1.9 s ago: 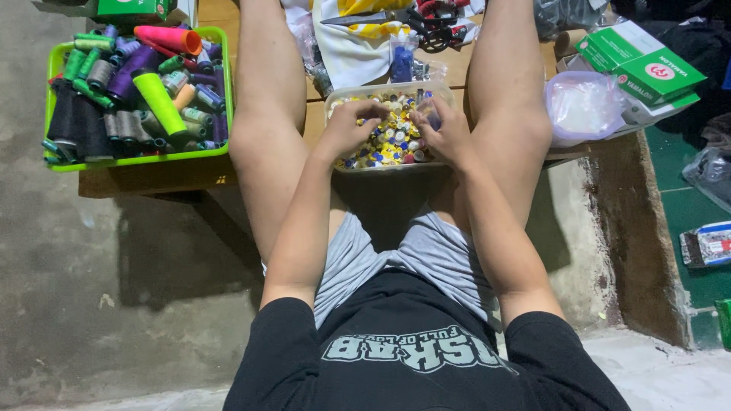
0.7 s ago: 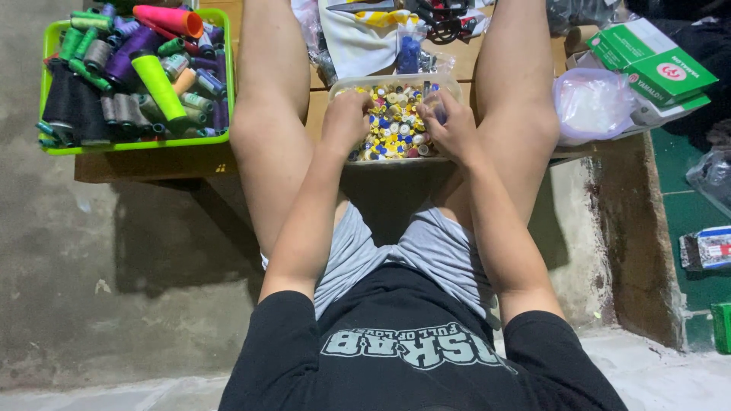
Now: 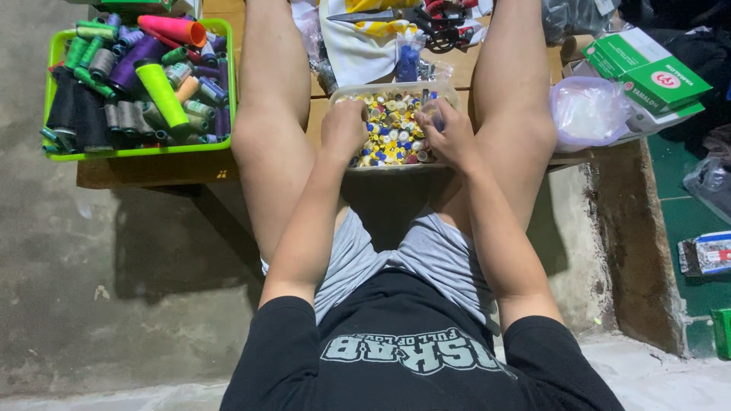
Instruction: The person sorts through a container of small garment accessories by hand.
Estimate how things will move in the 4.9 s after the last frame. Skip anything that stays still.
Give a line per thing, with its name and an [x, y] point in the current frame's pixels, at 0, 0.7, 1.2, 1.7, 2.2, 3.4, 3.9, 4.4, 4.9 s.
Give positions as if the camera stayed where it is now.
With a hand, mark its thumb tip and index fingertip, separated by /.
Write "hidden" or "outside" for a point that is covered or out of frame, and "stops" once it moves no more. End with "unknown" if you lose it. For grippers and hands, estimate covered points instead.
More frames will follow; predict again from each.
small clear plastic bag of blue buttons: [434, 118] [431, 122] [421, 123] [430, 112] [444, 107] [435, 110] [419, 124] [425, 116] [461, 105]
left hand: [361, 123]/[364, 121] [376, 109]/[375, 106] [401, 108]/[403, 103] [390, 107]/[403, 96] [391, 114]/[391, 117] [390, 117]/[389, 117] [411, 107]/[409, 99] [407, 109]/[416, 101] [428, 154]/[434, 128]
right hand: [413, 117]/[419, 111] [405, 126]/[420, 107] [407, 125]/[418, 106] [417, 110]/[426, 105] [436, 119]/[437, 99] [420, 108]/[431, 108] [405, 134]/[414, 112] [415, 121]/[424, 106] [453, 92]/[455, 99]

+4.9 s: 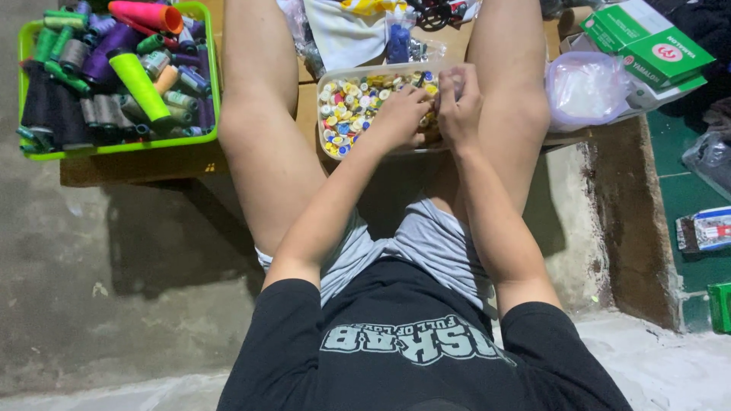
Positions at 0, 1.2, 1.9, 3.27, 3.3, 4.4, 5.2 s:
small clear plastic bag of blue buttons: [453, 86] [442, 88] [433, 90] [412, 103] [411, 103] [427, 91] [421, 105]
left hand: [422, 138]/[427, 111] [391, 101]/[391, 85] [392, 87]/[392, 85] [396, 92]/[400, 89] [395, 92]/[400, 90] [408, 83]/[411, 74] [392, 122]/[396, 110]
right hand: [445, 73]/[447, 80] [429, 77]/[435, 85] [421, 83]/[427, 88] [401, 108]/[411, 92] [401, 109]/[411, 91] [418, 87]/[421, 88] [411, 111]/[408, 116]

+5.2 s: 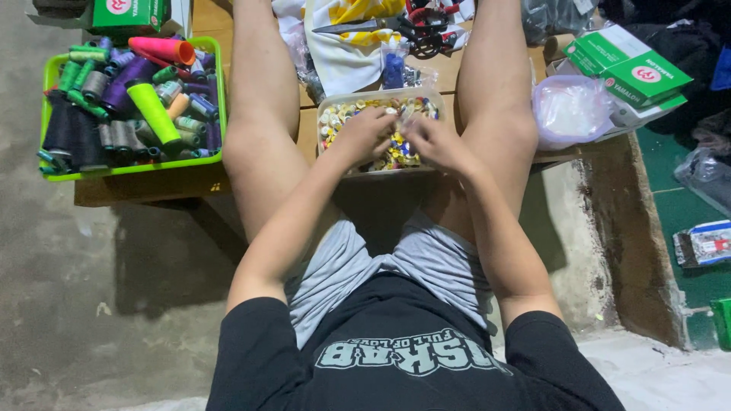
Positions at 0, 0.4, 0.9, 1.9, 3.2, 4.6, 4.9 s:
small clear plastic bag of blue buttons: [413, 126] [425, 112] [423, 118] [446, 112] [416, 118] [424, 118] [422, 118]
left hand: [388, 142]/[391, 131] [381, 137]/[384, 128] [387, 139]/[388, 132] [388, 140]/[388, 133] [397, 112]/[392, 110] [383, 119]/[370, 111] [389, 143]/[369, 114]
right hand: [405, 132]/[402, 137] [412, 107]/[425, 112] [412, 120]/[421, 119] [435, 103]/[440, 110] [392, 126]/[416, 107] [408, 113]/[414, 107] [406, 111]/[412, 108]

